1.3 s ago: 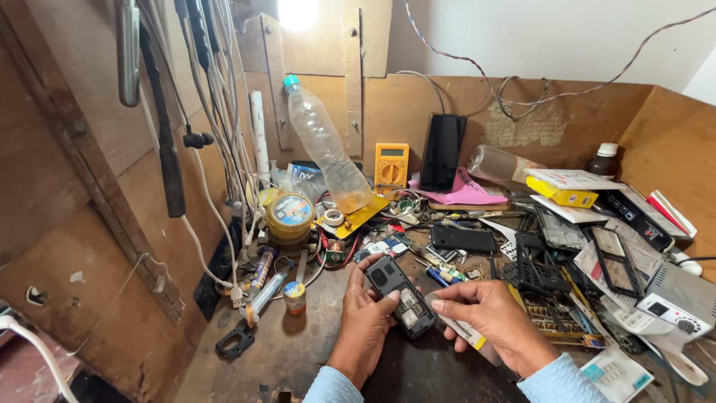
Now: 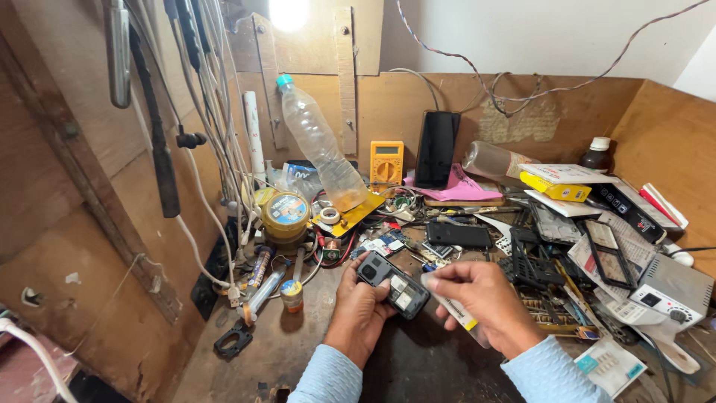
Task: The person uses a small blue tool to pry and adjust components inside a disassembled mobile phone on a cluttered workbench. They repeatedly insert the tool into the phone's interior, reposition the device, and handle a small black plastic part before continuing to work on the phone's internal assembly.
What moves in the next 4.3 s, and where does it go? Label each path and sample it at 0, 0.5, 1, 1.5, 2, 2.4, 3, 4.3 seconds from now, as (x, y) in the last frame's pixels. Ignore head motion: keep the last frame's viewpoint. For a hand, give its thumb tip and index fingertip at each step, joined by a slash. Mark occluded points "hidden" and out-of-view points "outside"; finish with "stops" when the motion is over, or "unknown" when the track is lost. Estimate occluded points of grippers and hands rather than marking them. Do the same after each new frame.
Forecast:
black phone with back cover removed: (394, 284) (388, 278) (391, 278) (387, 275) (387, 276) (389, 281) (387, 283) (404, 309)
white and yellow glue tube: (459, 312) (446, 332) (441, 332) (434, 328) (432, 330) (429, 341) (454, 334) (471, 321)
left hand: (387, 283)/(369, 252) (384, 284)/(364, 257) (387, 280)/(360, 258) (383, 280)/(355, 257) (384, 282)/(356, 259) (389, 283)/(356, 260) (384, 289)/(359, 267) (422, 299)/(400, 268)
right hand: (432, 280)/(430, 280) (437, 290)/(435, 290) (434, 287)/(435, 289) (429, 283)/(431, 284) (429, 285)/(430, 286) (429, 289)/(433, 292) (439, 288)/(442, 298) (454, 273)/(437, 294)

